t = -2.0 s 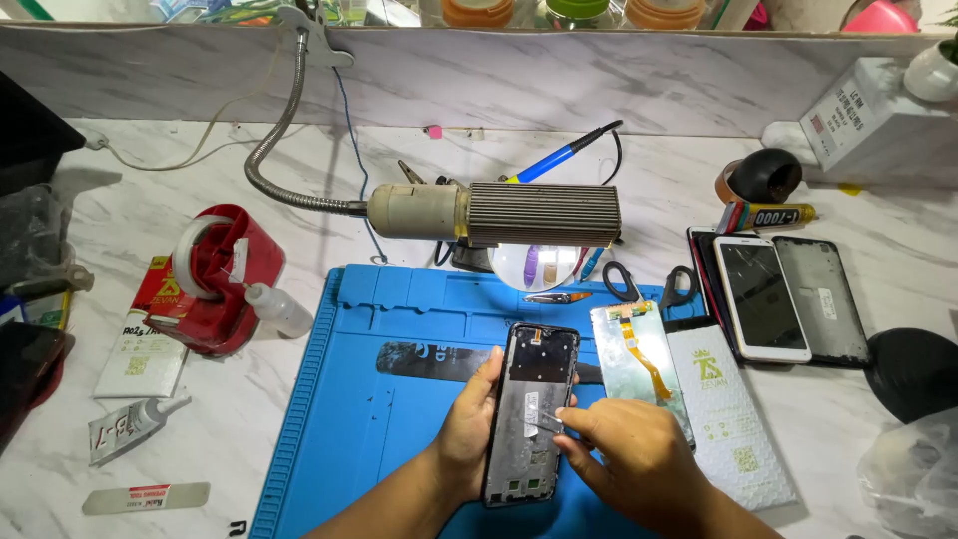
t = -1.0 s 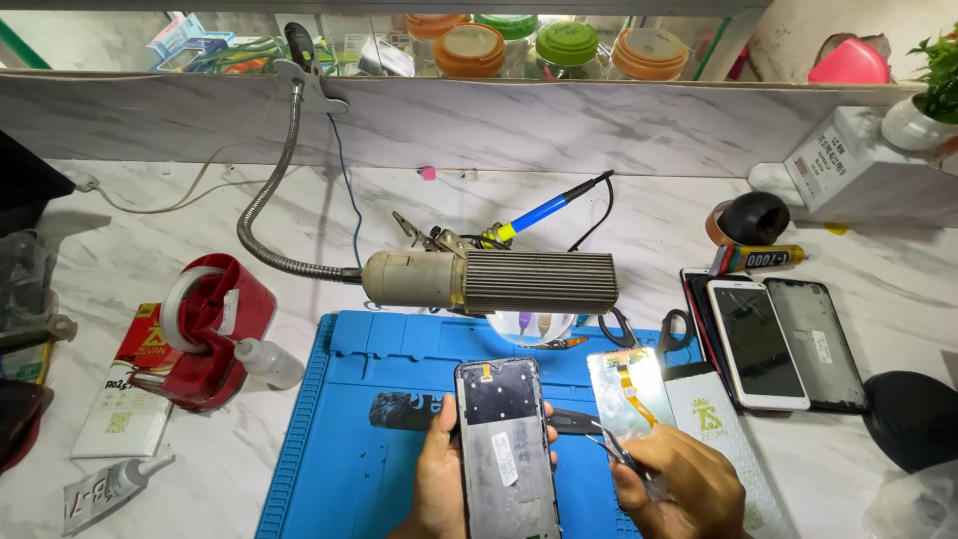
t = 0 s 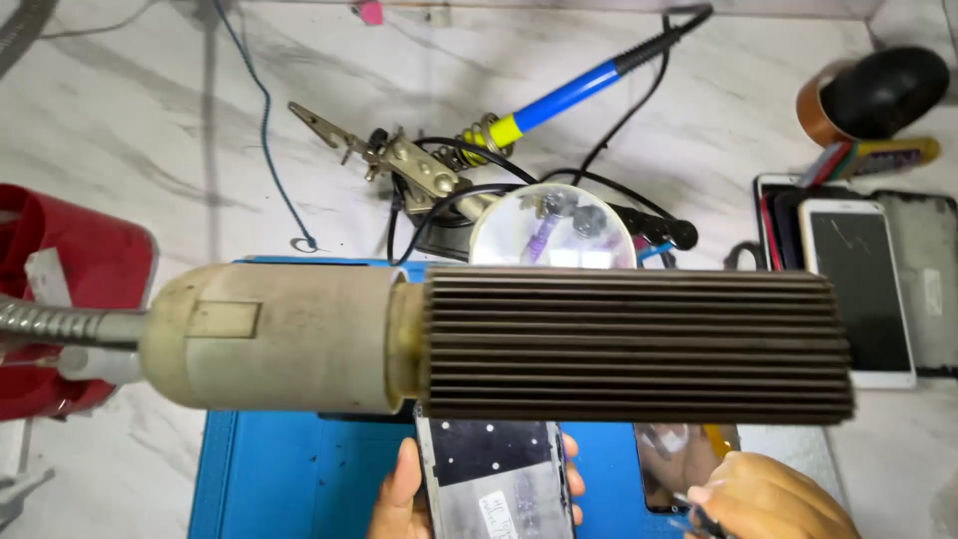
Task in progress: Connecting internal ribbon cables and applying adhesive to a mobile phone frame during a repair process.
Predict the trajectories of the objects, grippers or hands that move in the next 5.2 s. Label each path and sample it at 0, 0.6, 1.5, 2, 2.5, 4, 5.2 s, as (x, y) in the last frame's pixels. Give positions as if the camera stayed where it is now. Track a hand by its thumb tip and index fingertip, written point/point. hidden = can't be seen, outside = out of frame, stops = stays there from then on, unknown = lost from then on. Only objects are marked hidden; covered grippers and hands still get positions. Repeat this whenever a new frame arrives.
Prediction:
opened phone frame: (497, 502) (435, 476) (419, 512) outside outside outside outside
metal tweezers: (700, 518) (613, 459) (596, 471) stops
crumpled white tissue: hidden hidden hidden (697, 509) (696, 457) outside (595, 510)
left hand: (406, 430)/(567, 441) (337, 440)/(479, 373) (297, 518)/(450, 376) (386, 516)/(472, 398) (495, 451)/(494, 438) outside outside/(589, 533)
right hand: (697, 528)/(688, 485) (650, 506)/(662, 505) outside (698, 538)/(699, 526) (684, 483)/(684, 472) outside/(574, 517) outside

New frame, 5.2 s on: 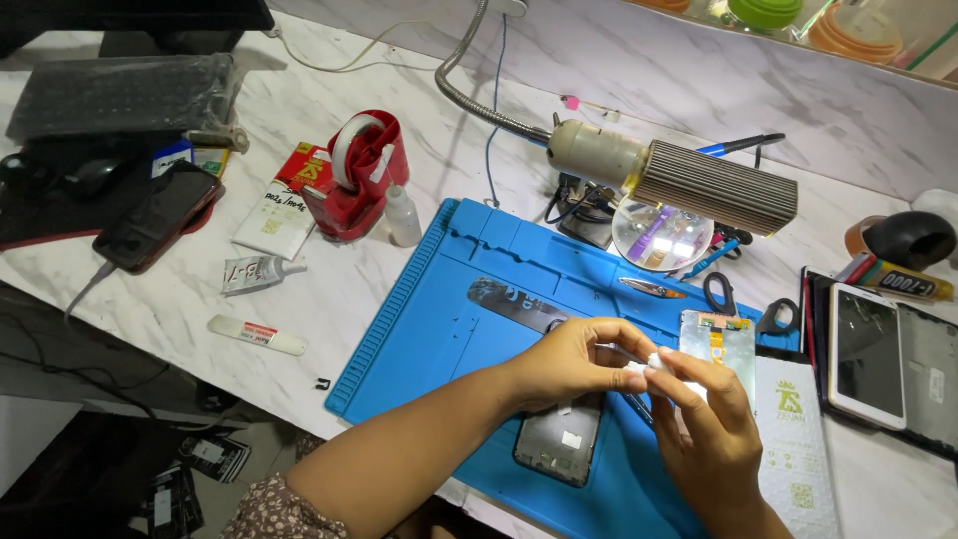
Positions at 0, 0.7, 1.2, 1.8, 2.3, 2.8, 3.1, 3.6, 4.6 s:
opened phone frame: (561, 427) (561, 427) (561, 427) (561, 427) (561, 427) (561, 427) (561, 427) (594, 419) (576, 407)
crumpled white tissue: (654, 364) (665, 372) (671, 388) (699, 420) stops
red and white screen package: (287, 201) (287, 201) (290, 184) (330, 253) (396, 286) (420, 307) (410, 308) stops
left hand: (645, 383)/(652, 359) (365, 332)/(365, 311) (306, 236)/(255, 193) (285, 311)/(272, 287) (375, 351)/(368, 308) (426, 399)/(421, 351) (541, 446)/(540, 384) (583, 425)/(592, 349) (580, 399)/(580, 335)
right hand: (654, 382)/(651, 370) (654, 388)/(659, 363) (642, 392)/(650, 371) (694, 378)/(705, 357) (878, 366)/(922, 372) (840, 360)/(903, 369) (835, 370)/(926, 352) (832, 371)/(914, 347) (828, 375)/(916, 347)

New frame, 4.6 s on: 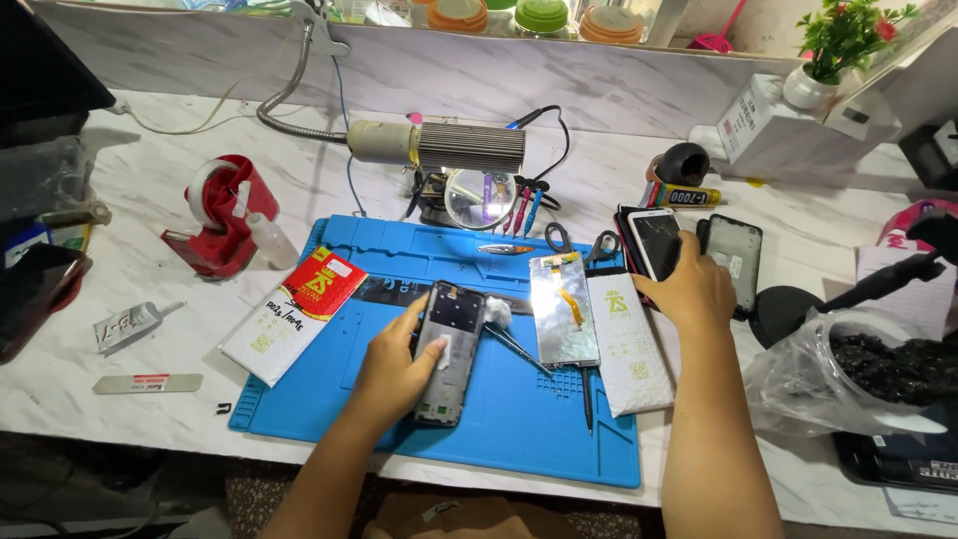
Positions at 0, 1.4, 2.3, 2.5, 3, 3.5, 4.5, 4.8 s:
opened phone frame: (448, 355) (349, 347) stops
crumpled white tissue: (497, 311) (460, 319) (454, 372) (448, 382) (445, 402) stops
left hand: (442, 343)/(433, 293) (450, 333)/(458, 323) (470, 351)/(445, 364) (465, 349)/(431, 373) (434, 396)/(435, 372) (398, 471)/(403, 441) (401, 436)/(414, 427) (405, 440)/(410, 444)

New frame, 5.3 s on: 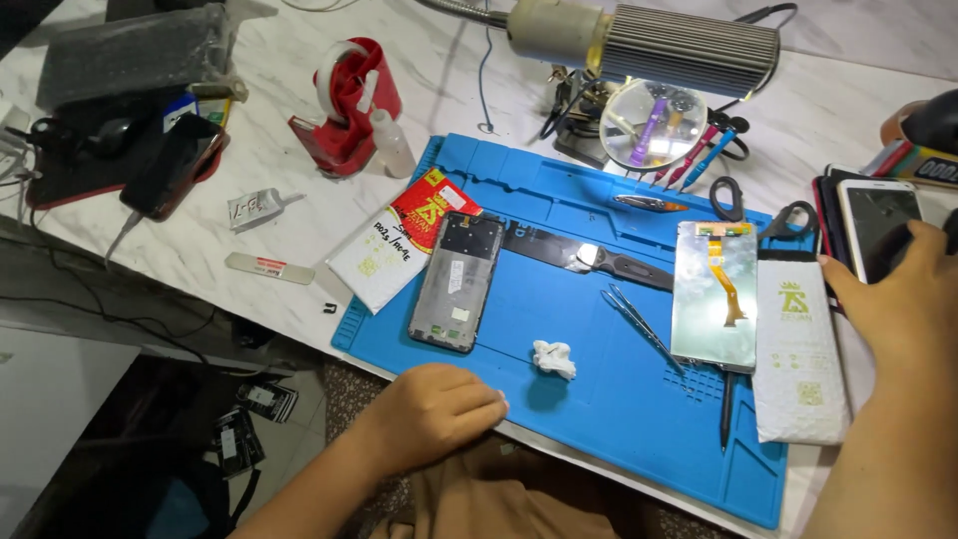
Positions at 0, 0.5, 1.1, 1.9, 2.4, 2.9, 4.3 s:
flat metal pry tool with red label: (269, 266) (272, 270) (260, 178) (520, 236) (670, 216) (648, 215) (648, 215)
silver B-7000 glue tube: (259, 207) (259, 207) (274, 197) (549, 274) (574, 272) stops
black-handled knife: (614, 264) (614, 264) (614, 264) (614, 264) (614, 264) (632, 270) (618, 220)
left hand: (493, 395)/(491, 402) (267, 281)/(269, 260) (251, 201)/(247, 174) (547, 292)/(542, 222) (649, 217)/(645, 219) (620, 289)/(627, 254) (600, 229)/(606, 206)

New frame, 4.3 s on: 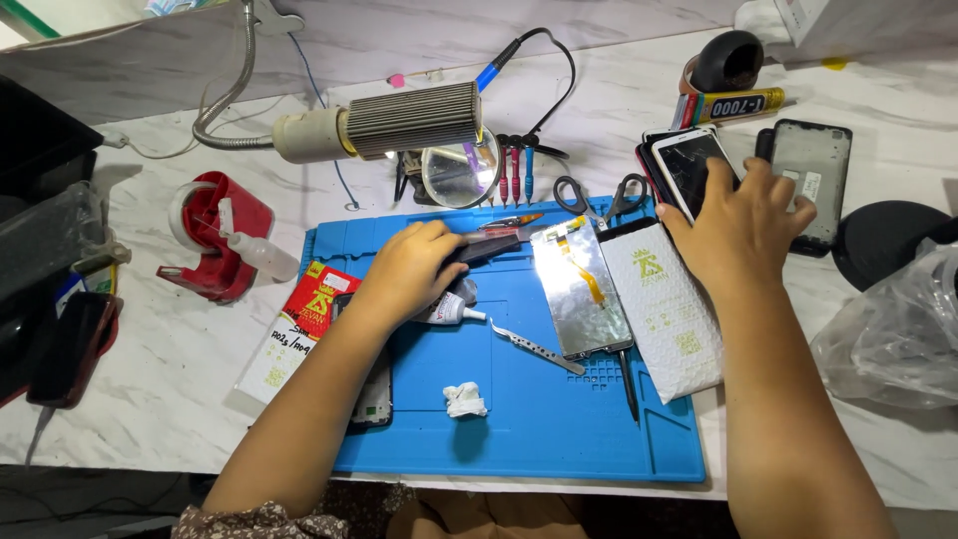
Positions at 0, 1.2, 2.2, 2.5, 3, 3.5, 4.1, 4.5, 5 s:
white smartphone with cracked screen: (692, 174) (721, 194) (721, 194) (721, 194) (721, 194) (721, 194) (721, 194) (721, 194) (685, 189)
black-handled knife: (482, 249) (463, 222) (448, 234) (438, 237) (434, 235) (427, 236) (405, 238) stops
black-handled scissors: (600, 202) (619, 143) (568, 208) (567, 206) (528, 252) (486, 302) stops
yellow and black T-7000 glue tube: (729, 106) (729, 106) (729, 106) (729, 106) (729, 106) (736, 107) (724, 70) (416, 277) (208, 311)
left hand: (462, 265)/(460, 243) (462, 271)/(470, 239) (435, 267)/(445, 249) (425, 269)/(434, 255) (408, 252)/(419, 242) (394, 245)/(408, 235) (274, 224)/(278, 205) (262, 242)/(262, 225) (233, 252)/(235, 232)
right hand: (660, 208)/(712, 163) (648, 173)/(633, 157) (603, 222)/(600, 207) (583, 226)/(563, 193) (575, 204)/(552, 196) (628, 138)/(620, 113) (739, 82)/(738, 79) (554, 236)/(544, 238) (618, 204)/(668, 117)

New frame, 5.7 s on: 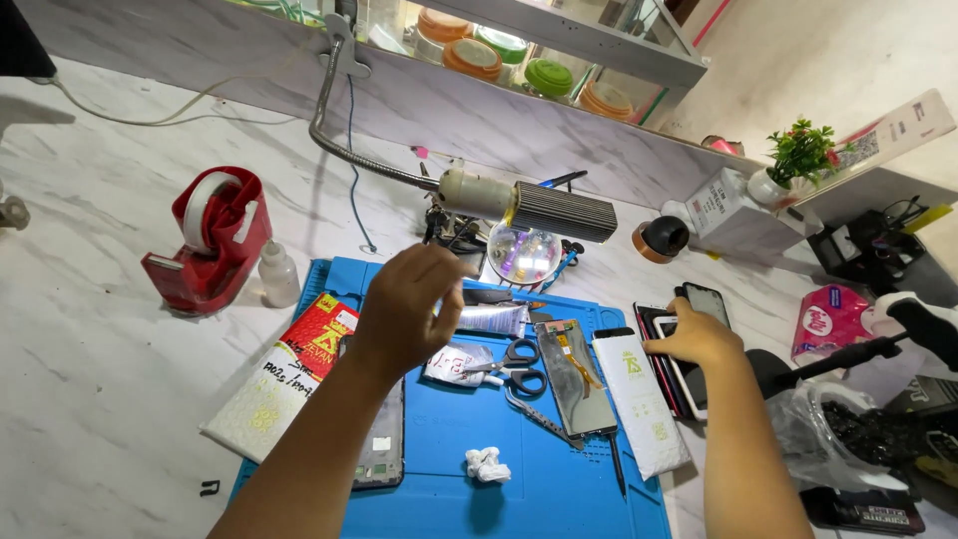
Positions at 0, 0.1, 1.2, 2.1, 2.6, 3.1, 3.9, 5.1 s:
opened phone frame: (379, 427) (379, 427) (379, 427) (379, 427) (379, 427) (379, 427) (370, 399) (562, 348)
red and white screen package: (287, 377) (287, 377) (287, 377) (287, 377) (287, 377) (287, 377) (287, 377) (380, 351)
silver B-7000 glue tube: (460, 365) (460, 365) (460, 365) (460, 365) (460, 365) (461, 358) (502, 322) (502, 322)
black-handled scissors: (509, 367) (509, 367) (509, 367) (508, 360) (527, 393) (497, 406) stops
yellow and black T-7000 glue tube: (491, 319) (491, 319) (520, 299) (492, 310) (440, 279) stops
black and copper solder tip cleaner: (660, 238) (660, 238) (588, 267) stops
left hand: (453, 282)/(473, 277) (478, 317)/(487, 314) (482, 343)/(483, 332) (438, 328)/(445, 303) (360, 279)/(379, 290) (376, 324)/(374, 319) (327, 298)/(352, 295) (417, 297)/(416, 295)
right hand: (635, 336)/(671, 311) (648, 312)/(677, 300) (589, 283)/(588, 279) (521, 383)/(504, 349) (537, 420)/(521, 367) (497, 411)/(495, 373) (394, 485)/(359, 457) (563, 399)/(612, 314)

